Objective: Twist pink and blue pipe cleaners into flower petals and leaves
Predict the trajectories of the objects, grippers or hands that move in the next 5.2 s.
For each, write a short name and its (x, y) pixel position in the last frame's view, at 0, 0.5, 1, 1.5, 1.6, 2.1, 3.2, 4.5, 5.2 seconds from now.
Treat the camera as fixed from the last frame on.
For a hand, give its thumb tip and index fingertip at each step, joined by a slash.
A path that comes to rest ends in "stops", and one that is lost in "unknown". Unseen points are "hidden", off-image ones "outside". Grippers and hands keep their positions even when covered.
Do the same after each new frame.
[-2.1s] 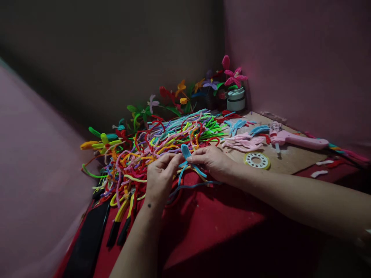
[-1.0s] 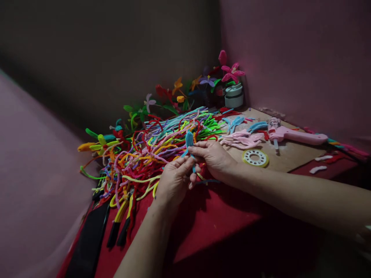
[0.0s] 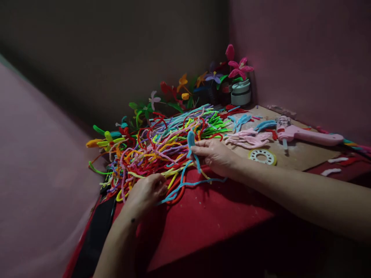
blue pipe cleaner petal: (191, 144) (185, 163) (183, 166) (190, 161) (191, 160) (189, 154) (187, 159) (190, 154) (184, 158)
red-handled scissors: (176, 193) (176, 196) (175, 193) (173, 190) (170, 193) (163, 195) (179, 182) (167, 193) (174, 197)
left hand: (166, 185)/(167, 187) (175, 199)/(174, 201) (198, 198)/(200, 194) (167, 191)/(172, 187) (162, 198)/(169, 191) (153, 201)/(160, 183) (167, 184)/(171, 171) (165, 195)/(164, 188) (189, 161)/(189, 161)
right hand: (190, 150)/(191, 155) (184, 169)/(188, 170) (185, 172)/(182, 176) (190, 166)/(192, 167) (190, 165)/(192, 166) (190, 160)/(190, 158) (193, 169)/(192, 166) (189, 159)/(191, 162) (188, 170)/(188, 172)

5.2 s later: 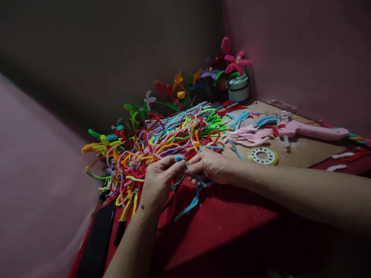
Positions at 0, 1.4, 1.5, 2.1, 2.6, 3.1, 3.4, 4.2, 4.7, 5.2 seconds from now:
blue pipe cleaner petal: (181, 161) (193, 144) (194, 144) (235, 103) (239, 117) stops
long blue pipe cleaner: (235, 150) (235, 150) (235, 150) (235, 150) (235, 150) (241, 163) (206, 167) (201, 154) (200, 153) (200, 157)
left hand: (186, 163)/(186, 164) (201, 162)/(199, 167) (201, 163)/(199, 167) (193, 174)/(189, 179) (199, 190)/(198, 190) (195, 188)/(197, 190) (191, 178)/(186, 186) (189, 186)/(187, 190) (187, 185)/(185, 189) (186, 183)/(184, 189)
right hand: (186, 173)/(185, 174) (189, 149)/(194, 153) (190, 149)/(195, 152) (229, 107)/(238, 105) (248, 97)/(246, 93) (190, 187)/(184, 196) (208, 141)/(206, 150) (208, 129)/(205, 137) (211, 118)/(214, 115) (211, 117)/(212, 116)

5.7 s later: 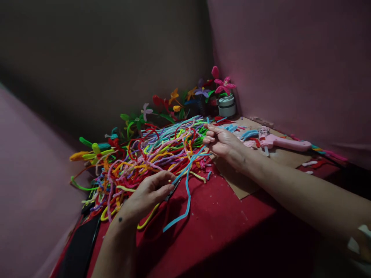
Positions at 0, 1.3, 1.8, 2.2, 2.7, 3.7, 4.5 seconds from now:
long blue pipe cleaner: (189, 165) (175, 182) (174, 181) (176, 179) (169, 180) (167, 165) (173, 158)
left hand: (177, 187)/(178, 186) (181, 179)/(185, 173) (178, 180)/(181, 180) (177, 181)/(171, 185) (179, 180)/(178, 176) (136, 166)/(139, 166) (133, 168)/(136, 163)
right hand: (207, 127)/(210, 126) (180, 164)/(185, 175) (185, 177)/(190, 179) (186, 183)/(188, 193) (179, 173)/(183, 180) (190, 147)/(186, 167) (202, 137)/(199, 152)

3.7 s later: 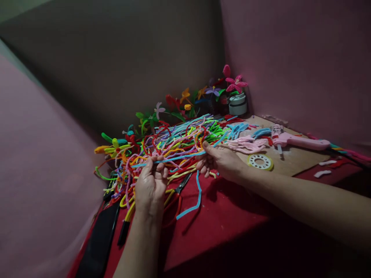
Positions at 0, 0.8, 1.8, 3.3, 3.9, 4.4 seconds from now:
long blue pipe cleaner: (181, 158) (186, 151) (185, 162) (173, 159) (182, 153) (182, 153)
long blue pipe cleaner: (199, 188) (199, 188) (199, 188) (199, 188) (202, 184) (205, 156)
left hand: (152, 158)/(155, 158) (149, 160)/(152, 155) (166, 164)/(165, 160) (174, 162)/(178, 161) (197, 182)/(204, 182) (197, 173)/(203, 172)
right hand: (202, 142)/(198, 160) (213, 133)/(210, 148) (210, 143)/(210, 145) (206, 149)/(204, 154) (207, 157)/(208, 162) (213, 137)/(215, 128)

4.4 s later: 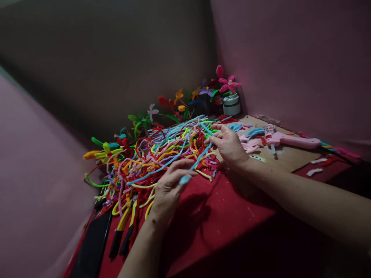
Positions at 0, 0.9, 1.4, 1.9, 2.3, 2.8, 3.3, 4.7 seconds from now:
long blue pipe cleaner: (198, 161) (189, 164) (190, 164) (186, 177) (184, 166) (178, 171) (178, 162) (176, 164)
left hand: (191, 177)/(198, 176) (154, 163)/(158, 154) (147, 161)/(153, 153) (158, 159)/(163, 154) (189, 162)/(192, 162) (152, 157)/(161, 164) (161, 159)/(167, 161) (185, 166)/(185, 162)
right hand: (208, 139)/(210, 130) (210, 133)/(218, 135) (212, 132)/(215, 132) (199, 146)/(194, 153) (187, 172)/(191, 176) (184, 179)/(194, 190) (186, 171)/(197, 181) (189, 168)/(188, 168)

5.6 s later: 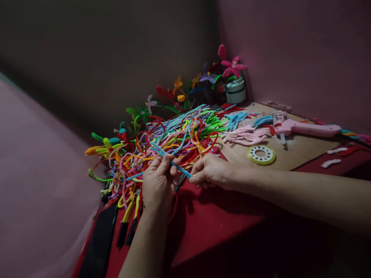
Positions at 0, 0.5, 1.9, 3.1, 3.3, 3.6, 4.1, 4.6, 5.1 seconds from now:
long blue pipe cleaner: (174, 164) (182, 155) (175, 156) (182, 161) (183, 160) (183, 161) (188, 160) (189, 164) (190, 160)
left hand: (174, 154)/(174, 156) (149, 151)/(152, 148) (184, 159)/(182, 166) (187, 161)/(183, 166) (187, 161)/(186, 165) (188, 162)/(186, 172) (188, 167)/(192, 164) (192, 171)/(187, 178) (186, 162)/(184, 158)
right hand: (190, 181)/(195, 183) (189, 169)/(195, 169) (191, 172)/(190, 177) (191, 170)/(192, 174) (192, 170)/(193, 174) (192, 169)/(193, 174) (194, 167)/(195, 171) (195, 170)/(198, 176) (195, 159)/(193, 166)

